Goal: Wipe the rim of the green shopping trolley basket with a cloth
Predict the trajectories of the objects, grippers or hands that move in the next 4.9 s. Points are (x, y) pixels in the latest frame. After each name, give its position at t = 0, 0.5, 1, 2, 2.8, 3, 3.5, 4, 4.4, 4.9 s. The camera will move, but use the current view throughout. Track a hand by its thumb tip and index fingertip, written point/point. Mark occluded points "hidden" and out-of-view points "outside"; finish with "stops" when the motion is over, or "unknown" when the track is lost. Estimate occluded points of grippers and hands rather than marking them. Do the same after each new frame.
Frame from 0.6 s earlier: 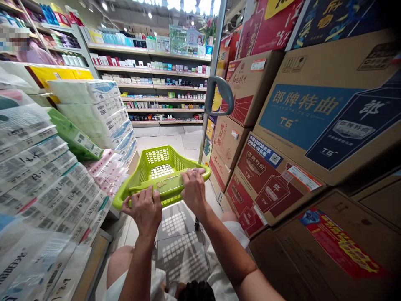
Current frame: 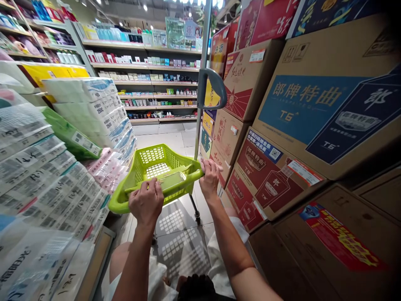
green shopping trolley: (157, 174) (159, 176) (158, 175) (162, 174) (163, 178) (160, 179) (161, 177) (161, 178) (161, 178) (160, 182)
small pinkish cloth: (212, 166) (206, 177) (188, 183) (192, 162) (208, 170) (202, 184) (194, 178) (202, 176) (212, 179) (207, 181)
left hand: (157, 185)/(156, 180) (162, 185)/(160, 180) (153, 189)/(153, 196) (157, 191)/(164, 192) (174, 189)/(180, 200) (176, 191)/(183, 197) (162, 189)/(169, 179) (171, 190)/(177, 182) (181, 189)/(185, 181) (174, 188)/(176, 185)
right hand: (205, 178)/(200, 163) (201, 186)/(212, 170) (187, 193)/(181, 177) (191, 172)/(182, 166) (206, 174)/(208, 165) (202, 184)/(205, 172) (196, 183)/(187, 179) (195, 189)/(186, 186) (210, 188)/(203, 175) (206, 187)/(195, 178)

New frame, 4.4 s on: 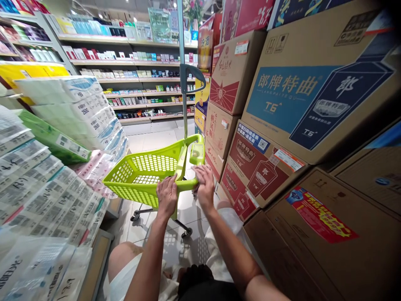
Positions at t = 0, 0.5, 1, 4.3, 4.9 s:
green shopping trolley: (154, 174) (153, 178) (153, 179) (152, 189) (152, 193)
small pinkish cloth: (204, 171) (199, 173) (196, 167) (184, 150) (176, 151)
left hand: (174, 183)/(178, 175) (167, 183)/(170, 180) (168, 185)/(173, 181) (171, 190)/(170, 200) (175, 196)/(174, 202)
right hand: (202, 180)/(195, 168) (198, 180)/(187, 172) (195, 181)/(188, 168) (177, 154)/(177, 151) (179, 160)/(171, 155)

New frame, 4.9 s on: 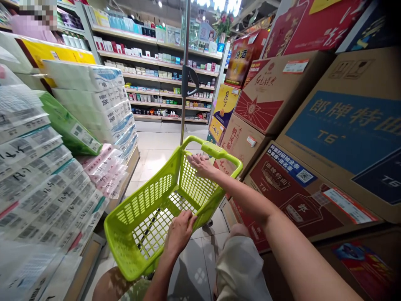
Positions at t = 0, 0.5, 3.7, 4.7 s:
green shopping trolley: (168, 207) (172, 210) (169, 212) (178, 206)
small pinkish cloth: (197, 161) (212, 173) (189, 169) hidden
left hand: (194, 216)/(193, 224) (200, 220)/(197, 229) (197, 227)/(197, 231) (198, 225)/(196, 227)
right hand: (198, 172)/(190, 164) (213, 174)/(206, 166) (193, 173)/(192, 175) unknown

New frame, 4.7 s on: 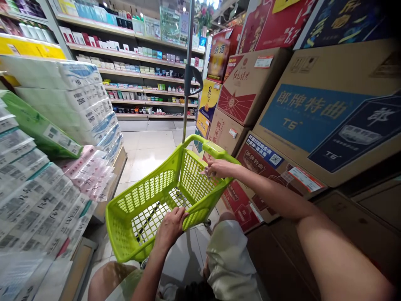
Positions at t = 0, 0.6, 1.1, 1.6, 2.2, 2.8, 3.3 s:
green shopping trolley: (166, 199) (171, 201) (173, 196) (174, 200) (170, 197) (173, 192) (174, 192)
small pinkish cloth: hidden (216, 179) (213, 183) (209, 190) (211, 186) (222, 175) (218, 177)
left hand: (186, 213)/(185, 216) (192, 207)/(190, 212) (194, 207)/(193, 211) (196, 207)/(194, 213) (188, 209)/(189, 210) (189, 205)/(189, 207) (186, 204)/(184, 207)

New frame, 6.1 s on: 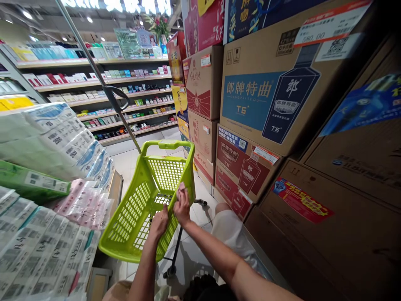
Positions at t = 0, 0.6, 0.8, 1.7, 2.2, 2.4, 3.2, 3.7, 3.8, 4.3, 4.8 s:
green shopping trolley: (152, 203) (152, 200) (154, 200) (151, 201) (150, 199) (150, 199) (146, 199) (145, 199) (145, 195) (144, 198) (146, 199)
small pinkish cloth: (181, 191) (176, 195) (179, 179) hidden hidden (181, 192) (167, 185) (156, 204) (166, 182) stops
left hand: (166, 205)/(169, 219) (158, 206)/(168, 213) (159, 219)/(163, 232) (159, 216)/(166, 224) (159, 213)/(165, 220) (159, 211)/(165, 219) (154, 219)/(157, 225) (154, 222)/(158, 234) (155, 222)/(158, 235) (153, 227)/(158, 234) (144, 233)/(147, 226)
right hand: (180, 198)/(180, 187) (176, 209)/(170, 198) (182, 192)/(171, 181) unknown

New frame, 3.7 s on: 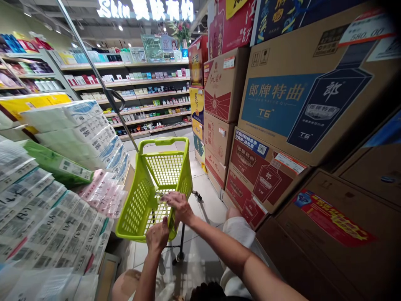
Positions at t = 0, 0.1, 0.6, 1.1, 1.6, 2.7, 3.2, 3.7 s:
green shopping trolley: (158, 192) (158, 189) (157, 191) (158, 192) (163, 190) (165, 191) (170, 187) (171, 183)
small pinkish cloth: (168, 199) (178, 179) (175, 183) (176, 181) (170, 213) (176, 200) (181, 204) (195, 192)
left hand: (165, 216)/(167, 228) (166, 216)/(167, 229) (163, 221)/(168, 228) (155, 225)/(158, 219) (154, 229)/(148, 213) (154, 233)/(155, 219) (168, 229)/(165, 214) (166, 226)/(171, 215)
right hand: (176, 198)/(164, 193) (180, 188)/(169, 182) (178, 192)/(167, 190) (182, 187)/(170, 183) (175, 209)/(166, 207) (178, 205)/(171, 205) (186, 205)/(177, 205) (195, 205)/(191, 196)

